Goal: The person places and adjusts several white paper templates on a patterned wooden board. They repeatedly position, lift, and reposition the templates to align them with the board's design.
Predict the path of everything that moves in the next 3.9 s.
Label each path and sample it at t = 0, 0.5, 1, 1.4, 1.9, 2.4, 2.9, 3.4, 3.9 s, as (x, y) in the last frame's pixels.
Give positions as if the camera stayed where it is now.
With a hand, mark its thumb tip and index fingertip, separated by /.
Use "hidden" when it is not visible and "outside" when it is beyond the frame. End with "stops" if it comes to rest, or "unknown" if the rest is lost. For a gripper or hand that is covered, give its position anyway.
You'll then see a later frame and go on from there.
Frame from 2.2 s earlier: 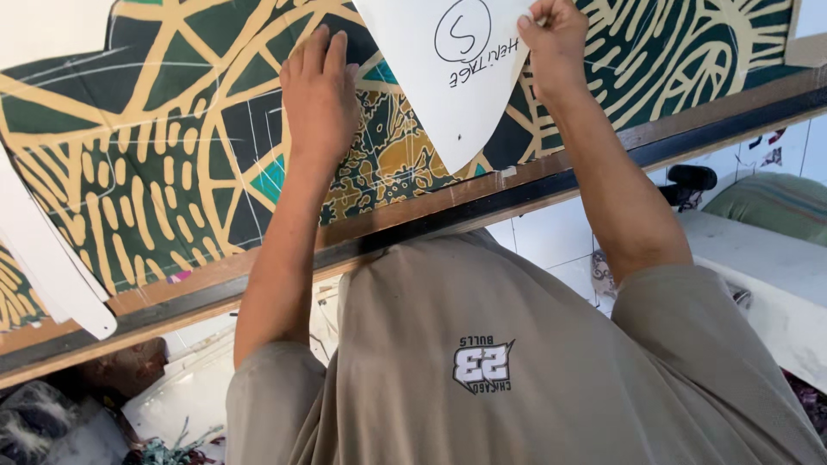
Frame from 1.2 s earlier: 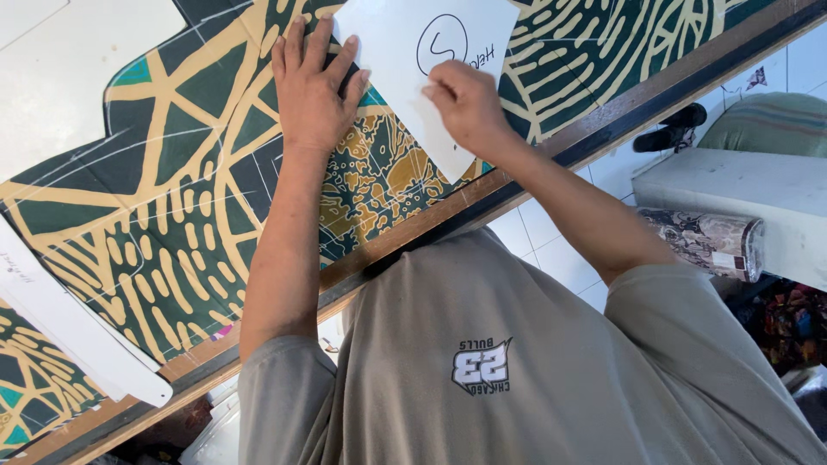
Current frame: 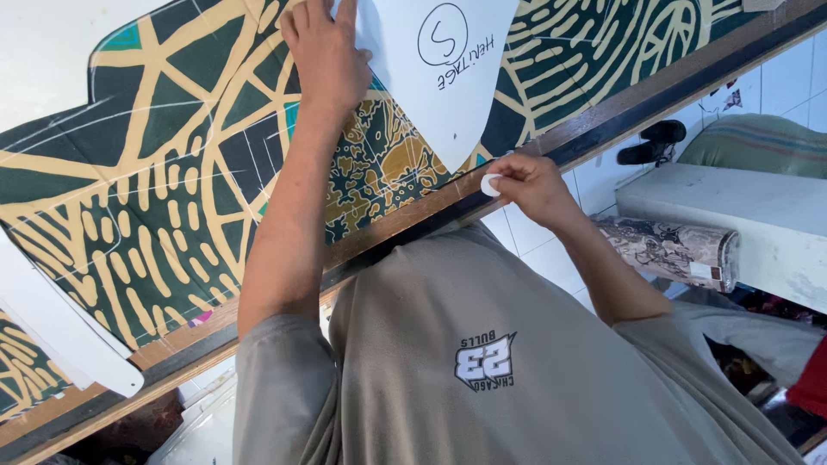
white HERITAGE S template: (439, 58) (365, 68) outside outside outside outside outside outside outside
white collar template with angular ends: (58, 323) (58, 323) (58, 323) (58, 323) outside outside outside outside hidden
curved white strip template with rounded ends: (45, 316) (45, 316) (45, 316) (45, 316) outside outside outside outside hidden
small white tailor's chalk: (491, 185) (535, 186) hidden hidden hidden hidden hidden hidden hidden
left hand: (361, 52)/outside (259, 115)/(238, 102) outside outside outside outside outside outside outside
right hand: (491, 184)/(486, 181) (516, 167)/(521, 172) (381, 279)/(384, 275) (135, 328)/(147, 294) (37, 295)/(48, 242) outside outside outside outside

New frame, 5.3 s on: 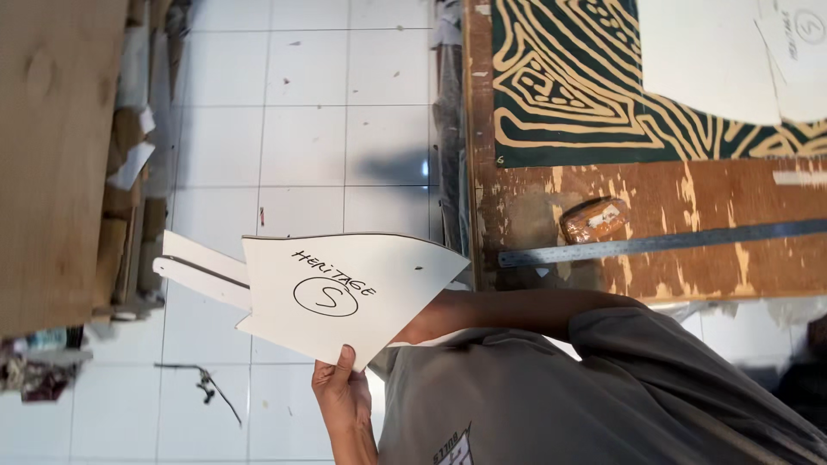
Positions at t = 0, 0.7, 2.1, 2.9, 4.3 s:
white HERITAGE S template: (339, 291) (274, 44) outside outside outside
white collar template with angular ends: (207, 256) outside outside outside outside
curved white strip template with rounded ends: (204, 280) (309, 127) outside outside outside
left hand: (348, 346)/(340, 330) (243, 118)/(242, 107) outside outside outside
right hand: (380, 345)/(364, 333) (423, 129)/(437, 93) outside outside/(514, 12) (515, 51)/(518, 61)

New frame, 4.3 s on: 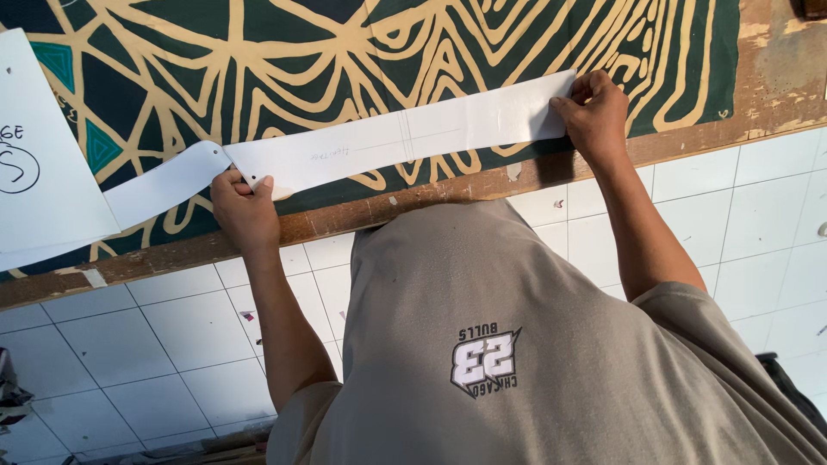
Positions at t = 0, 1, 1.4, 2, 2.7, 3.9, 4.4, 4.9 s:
white collar template with angular ends: (403, 136) (409, 133) (406, 134) (405, 133) (390, 88) (408, 135) (406, 133) (403, 121)
left hand: (270, 182)/(247, 179) (262, 180)/(246, 179) (262, 181)/(246, 180) (262, 180)/(245, 178) (194, 156)/(182, 160) (261, 182)/(250, 183) (261, 181)/(250, 183) (243, 147)/(222, 149)
right hand: (555, 99)/(572, 94) (556, 100)/(578, 90) (553, 98)/(575, 88) (553, 97)/(574, 87) (610, 24)/(622, 26) (556, 90)/(574, 81) stops

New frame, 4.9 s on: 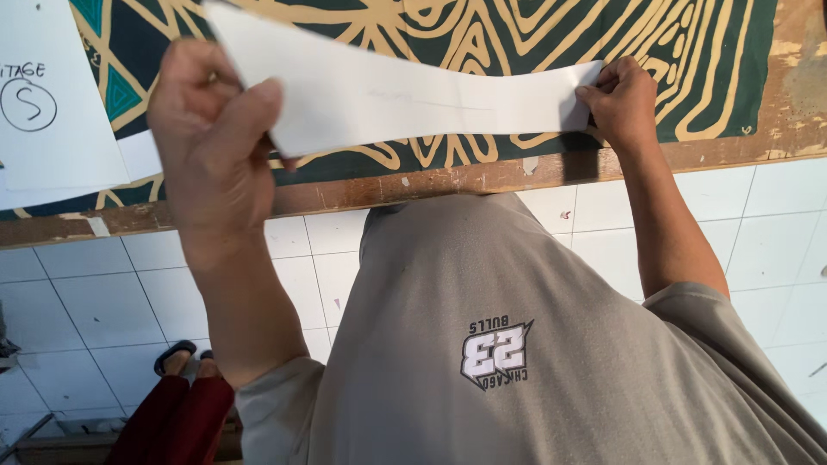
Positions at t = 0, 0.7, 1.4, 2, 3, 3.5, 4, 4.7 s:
white collar template with angular ends: (426, 101) (428, 106) (433, 113) (470, 93) (475, 89) (415, 113) stops
curved white strip template with rounded ends: (136, 158) (136, 158) (136, 158) (36, 211) (134, 162) (148, 155) (187, 159) (187, 159)
left hand: (271, 92)/(249, 91) (239, 88)/(216, 88) (259, 142)/(252, 145) (231, 143)/(213, 110) (216, 124)/(221, 103) (99, 194)/(59, 178) outside outside
right hand: (582, 89)/(601, 84) (582, 91)/(599, 86) (583, 95)/(600, 89) (580, 84)/(597, 81) (575, 80)/(596, 80) (382, 104)/(399, 95) (188, 168)/(207, 150) (126, 142)/(157, 122)

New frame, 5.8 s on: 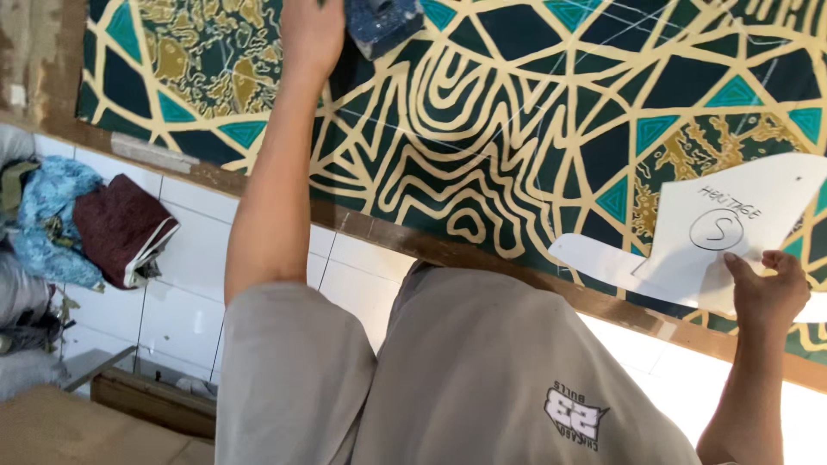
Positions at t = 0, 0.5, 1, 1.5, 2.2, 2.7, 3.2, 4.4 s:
white HERITAGE S template: (721, 226) (721, 226) (721, 226) (721, 226) (721, 226) (721, 226) (710, 215) (712, 207)
curved white strip template with rounded ends: (659, 282) (659, 282) (675, 274) (680, 281) (649, 262) (690, 273) (705, 271) (734, 278)
right hand: (727, 257)/(762, 258) (684, 256)/(703, 253) (628, 254)/(641, 243) (594, 275)/(617, 259) (586, 273)/(602, 256) (741, 329)/(749, 327) (790, 325)/(785, 319) (799, 321)/(788, 300)

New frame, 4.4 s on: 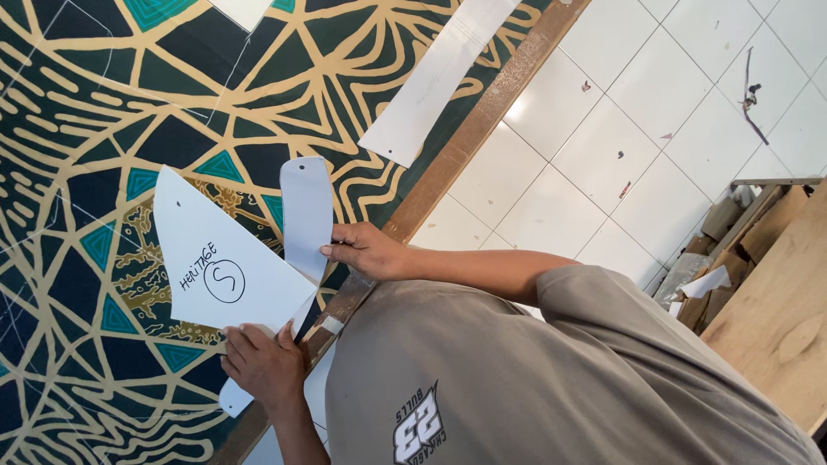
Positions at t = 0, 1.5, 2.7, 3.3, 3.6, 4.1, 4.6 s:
white HERITAGE S template: (222, 265) (237, 255) stops
white collar template with angular ends: (446, 65) (446, 65) (456, 57) (445, 78) (449, 82) (494, 106) (514, 122)
curved white strip template with rounded ends: (305, 252) (425, 106) outside outside stops
left hand: (285, 326)/(242, 328) (429, 164)/(422, 162) (409, 163)/(395, 162) (410, 148)/(385, 164) (405, 147)/(380, 160) (424, 189)/(416, 188) (436, 207)/(432, 204)
right hand: (324, 248)/(309, 244) (499, 159)/(471, 146) outside outside outside outside outside

